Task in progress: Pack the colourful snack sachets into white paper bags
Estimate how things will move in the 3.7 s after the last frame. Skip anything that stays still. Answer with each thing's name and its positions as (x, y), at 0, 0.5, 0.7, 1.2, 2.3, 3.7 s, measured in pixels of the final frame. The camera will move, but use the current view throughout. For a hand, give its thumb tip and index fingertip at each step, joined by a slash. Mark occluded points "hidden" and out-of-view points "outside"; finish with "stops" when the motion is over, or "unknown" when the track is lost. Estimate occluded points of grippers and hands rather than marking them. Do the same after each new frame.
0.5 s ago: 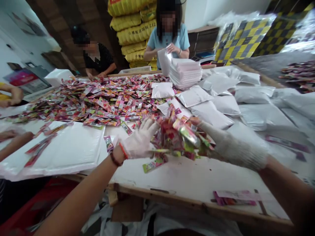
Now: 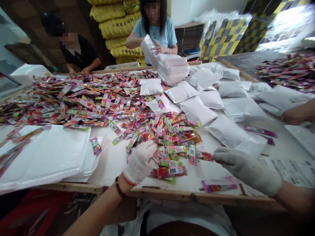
small bunch of green snack sachets: hidden hidden (170, 147) (163, 150) (168, 188) hidden
small bunch of red snack sachets: hidden hidden hidden (202, 149) (184, 132) (162, 126)
left hand: (156, 151)/(158, 153) (162, 147)/(169, 138) (165, 149)/(169, 146) (160, 151)/(167, 142) (164, 177)/(163, 178) (128, 128)/(132, 133)
right hand: (222, 160)/(209, 162) (200, 150)/(194, 148) (194, 143)/(188, 140) (204, 151)/(200, 148) (182, 135)/(183, 136) (163, 131)/(160, 131)

